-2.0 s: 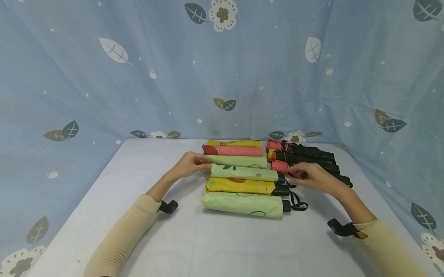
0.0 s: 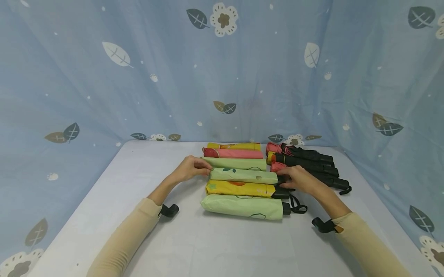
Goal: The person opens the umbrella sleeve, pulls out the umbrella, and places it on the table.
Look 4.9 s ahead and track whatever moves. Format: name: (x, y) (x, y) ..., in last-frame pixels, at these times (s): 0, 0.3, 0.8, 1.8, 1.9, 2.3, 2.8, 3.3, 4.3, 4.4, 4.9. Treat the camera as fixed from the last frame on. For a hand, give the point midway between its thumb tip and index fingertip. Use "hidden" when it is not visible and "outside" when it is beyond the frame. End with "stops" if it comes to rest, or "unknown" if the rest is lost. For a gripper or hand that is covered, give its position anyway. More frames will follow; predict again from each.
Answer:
black umbrella with yellow tip: (280, 179) (281, 177) (281, 174) (280, 173) (281, 173) (283, 173) (286, 173) (293, 175) (304, 177) (305, 178) (309, 180)
left hand: (208, 171) (207, 171) (207, 171) (204, 169) (204, 169) (202, 168) stops
right hand: (278, 182) (277, 179) (277, 177) (278, 175) (280, 175) (285, 174) (292, 174) (304, 176) (326, 180) (329, 181) (340, 185)

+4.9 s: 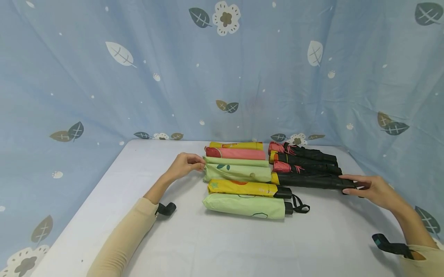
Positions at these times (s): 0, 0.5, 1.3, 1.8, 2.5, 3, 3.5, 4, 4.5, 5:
left hand: (202, 166) (202, 167) (201, 168) (197, 169) (200, 180) (206, 188) stops
right hand: (344, 185) (345, 187) (346, 192) (345, 195) (325, 186) (303, 188) (289, 193) (284, 195) (283, 193) (281, 191)

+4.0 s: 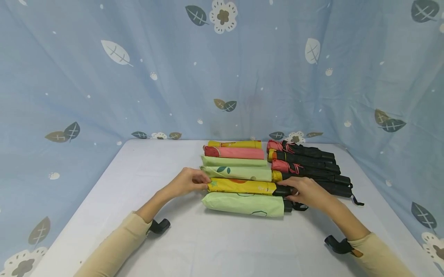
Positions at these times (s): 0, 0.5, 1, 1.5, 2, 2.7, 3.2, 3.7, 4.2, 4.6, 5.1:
black umbrella with pink tip: (284, 190) (284, 188) (283, 186) (283, 187) (288, 186) (294, 186) (299, 187) (305, 187) (310, 187) (311, 188) (315, 191)
right hand: (283, 193) (282, 191) (280, 189) (279, 190) (287, 189) (302, 188) (308, 190) (318, 191) (330, 192) (334, 193) (346, 196)

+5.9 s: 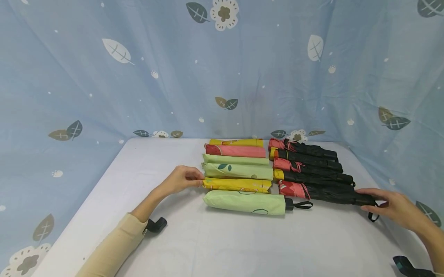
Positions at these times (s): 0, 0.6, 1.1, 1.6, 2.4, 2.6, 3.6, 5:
black umbrella with yellow flower tip: (289, 204) (289, 204) (289, 204) (289, 204) (289, 204) (290, 204) (292, 207) (306, 205)
left hand: (201, 184) (201, 183) (198, 186) (201, 193) (204, 199) (205, 200) (204, 197) (202, 195)
right hand: (359, 204) (358, 207) (361, 200) (325, 197) (289, 207) (288, 208) (285, 210) (314, 209)

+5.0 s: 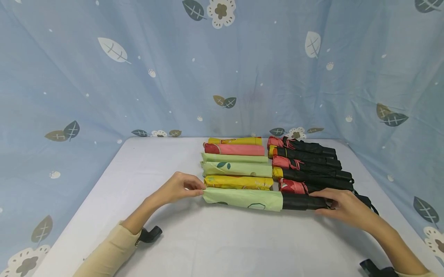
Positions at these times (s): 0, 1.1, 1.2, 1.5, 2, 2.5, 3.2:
black umbrella with yellow flower tip: (305, 202) (323, 204) (325, 205) (328, 206) (331, 208) stops
right hand: (313, 207) (347, 210) (350, 211) (356, 214) (365, 219) (368, 221) (371, 219)

